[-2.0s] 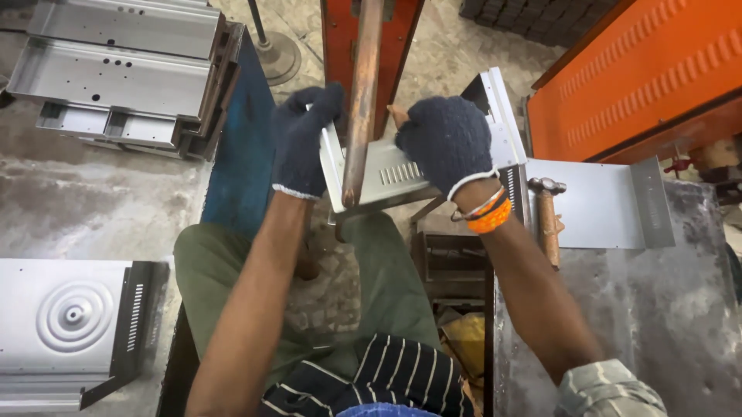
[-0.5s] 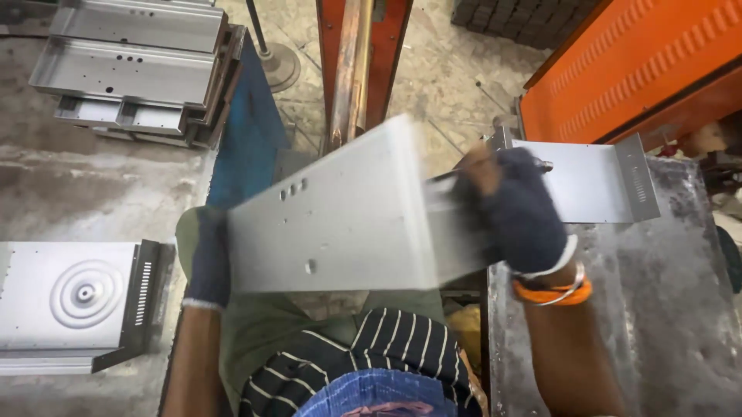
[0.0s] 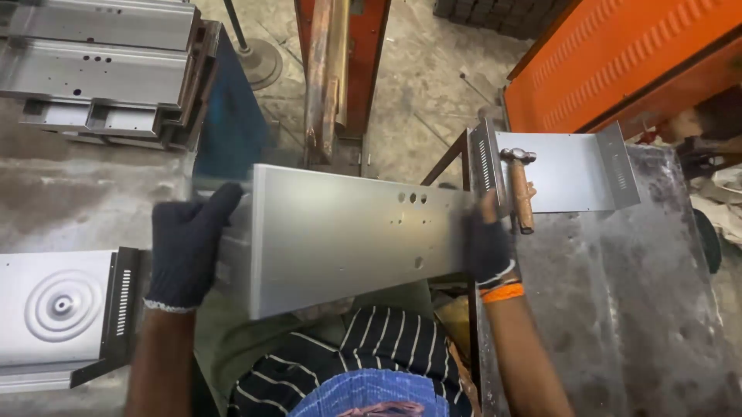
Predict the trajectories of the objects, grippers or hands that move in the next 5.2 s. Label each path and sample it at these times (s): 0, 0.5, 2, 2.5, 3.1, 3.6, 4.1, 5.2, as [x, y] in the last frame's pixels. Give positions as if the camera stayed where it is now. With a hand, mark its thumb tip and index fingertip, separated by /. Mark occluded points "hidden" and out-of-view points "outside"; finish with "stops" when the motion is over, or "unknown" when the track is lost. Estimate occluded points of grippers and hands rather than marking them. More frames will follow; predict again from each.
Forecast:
assembled sheet-metal chassis: [354, 237] [259, 165] [231, 124] [238, 126] [247, 129] [252, 94] [257, 89] [642, 298]
left hand: [229, 192]/[232, 226] [296, 129]/[267, 166] [278, 86]/[255, 118] [278, 87]/[257, 118] [288, 97]/[263, 126] [290, 61]/[271, 93] [299, 74]/[280, 100] [591, 339]/[576, 328]
right hand: [489, 189]/[460, 184] [363, 120]/[350, 147] [343, 94]/[345, 121] [344, 92]/[346, 120] [352, 107]/[347, 123] [358, 68]/[353, 95] [360, 88]/[358, 110] [730, 286]/[681, 295]

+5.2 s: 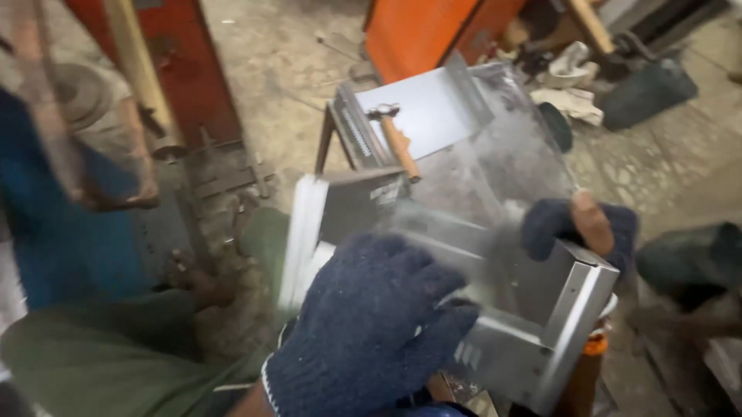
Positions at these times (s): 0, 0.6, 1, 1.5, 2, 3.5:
assembled sheet-metal chassis: [452, 290] [518, 204] [445, 198] stops
left hand: [457, 317]/[446, 307] [407, 252]/[406, 235] [361, 246]/[358, 235] [21, 398]/[17, 408] outside [148, 327]/[133, 289]
right hand: [565, 192]/[537, 211] [448, 163]/[465, 173] [411, 177]/[420, 168] outside outside [158, 285]/[131, 213]

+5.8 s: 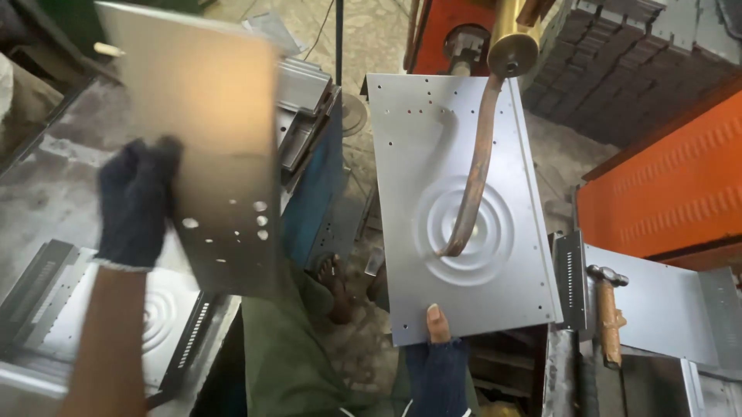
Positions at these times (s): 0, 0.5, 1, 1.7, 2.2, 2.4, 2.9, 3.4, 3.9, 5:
metal base panel with embossed rings: [458, 208] [446, 214] [452, 216] [449, 212] [444, 195] [447, 191] [466, 188] [524, 141] [521, 161] [449, 212]
narrow metal side panel with holes: [209, 151] [296, 268] [332, 267] [361, 231] [362, 214] [371, 208] [403, 193] [456, 137] [434, 153] [397, 290]
left hand: [192, 160]/[195, 164] [283, 240]/[296, 242] [339, 267]/[353, 273] [338, 213]/[367, 212] [365, 240]/[369, 214] [397, 259]/[366, 201] [400, 241]/[396, 184] [450, 176]/[437, 123] [444, 200]/[435, 150] [302, 204]/[272, 167]
right hand: [442, 405]/[440, 384] [437, 321]/[441, 303] [445, 319]/[447, 302] [435, 337]/[436, 308] [438, 301]/[445, 285] [460, 308]/[453, 287] [598, 281]/[553, 262] [590, 250]/[562, 240] [608, 228]/[586, 224] [529, 295]/[522, 271]

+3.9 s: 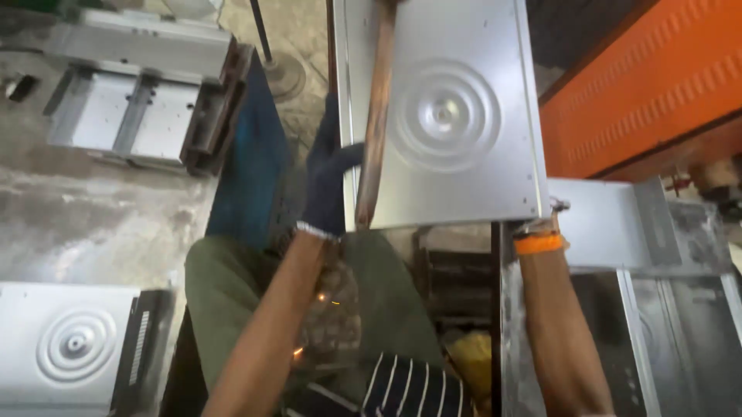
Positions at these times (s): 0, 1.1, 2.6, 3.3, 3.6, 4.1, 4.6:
metal base panel with embossed rings: [441, 93] [365, 163] [491, 138] [508, 139] [465, 129] [438, 127] [364, 125]
narrow metal side panel with holes: [343, 98] [315, 252] [472, 233] [496, 232] [452, 224] [429, 222] [359, 219]
left hand: [358, 151]/[340, 95] [204, 182]/[155, 145] [335, 166]/[336, 130] [417, 241]/[360, 151] [366, 224]/[320, 140] [343, 225]/[295, 152] [278, 220]/[230, 158]
right hand: [539, 150]/[518, 149] [455, 234]/[450, 211] [601, 190]/[583, 174] [645, 184]/[631, 178] [586, 170]/[578, 156] [555, 158]/[529, 143] [476, 157]/[468, 136]

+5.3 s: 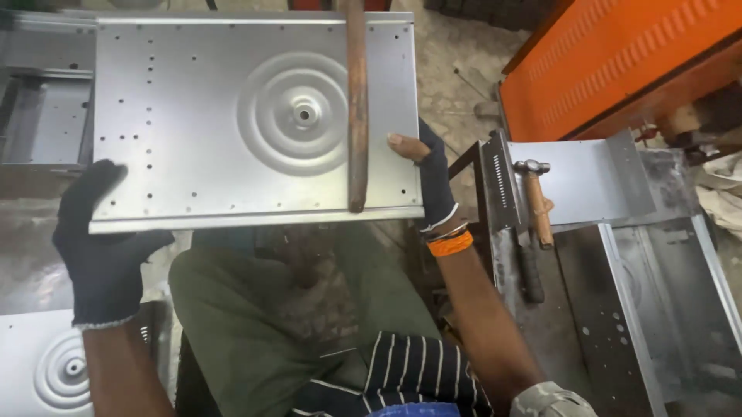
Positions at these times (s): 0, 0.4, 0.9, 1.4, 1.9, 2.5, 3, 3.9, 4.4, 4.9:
metal base panel with embossed rings: [257, 118] [263, 120] [409, 160] [378, 194] [395, 189] [399, 187] [403, 188] [398, 170] [407, 278] [365, 303]
narrow metal side panel with holes: [257, 220] [257, 216] [381, 240] [287, 193] [308, 205] [312, 207] [316, 210] [312, 194] [299, 296] [364, 294]
left hand: [183, 238]/[121, 174] [57, 193]/[85, 149] [295, 181]/[292, 184] [306, 155]/[295, 145] [302, 128]/[313, 137] [309, 133]/[323, 135] [299, 132]/[302, 142] [295, 125]/[302, 128] [205, 222]/[234, 198] [220, 275]/[231, 296]
right hand: [389, 143]/[373, 114] [418, 135]/[401, 116] [465, 212]/[466, 191] [455, 139]/[469, 106] [370, 146]/[402, 170] [372, 142]/[405, 165] [375, 145]/[404, 167] [373, 141]/[398, 154] [386, 226]/[403, 248] [552, 237]/[511, 222]

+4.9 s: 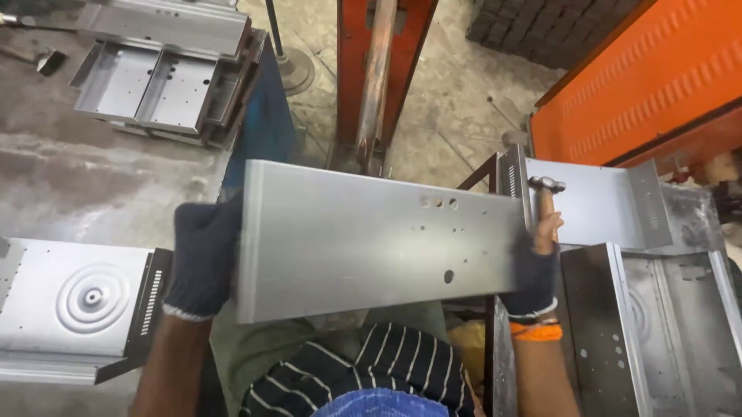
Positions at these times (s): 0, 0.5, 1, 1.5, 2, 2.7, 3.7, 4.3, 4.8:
metal base panel with embossed rings: [377, 249] [285, 157] [282, 134] [287, 134] [293, 138] [308, 114] [310, 193] [410, 294] [719, 302]
narrow metal side panel with holes: [377, 241] [371, 186] [369, 167] [372, 167] [378, 170] [394, 140] [407, 203] [547, 275] outside
left hand: [259, 193]/[263, 218] [348, 135]/[324, 146] [343, 104]/[320, 125] [349, 106]/[320, 124] [352, 113]/[330, 129] [365, 83]/[344, 101] [371, 154]/[347, 176] [497, 243]/[465, 283] [653, 369]/[674, 329]
right hand: [558, 218]/[521, 204] [389, 114]/[379, 143] [387, 95]/[371, 111] [391, 95]/[376, 116] [394, 102]/[377, 117] [407, 77]/[402, 102] [432, 126]/[400, 150] [538, 167]/[521, 225] outside

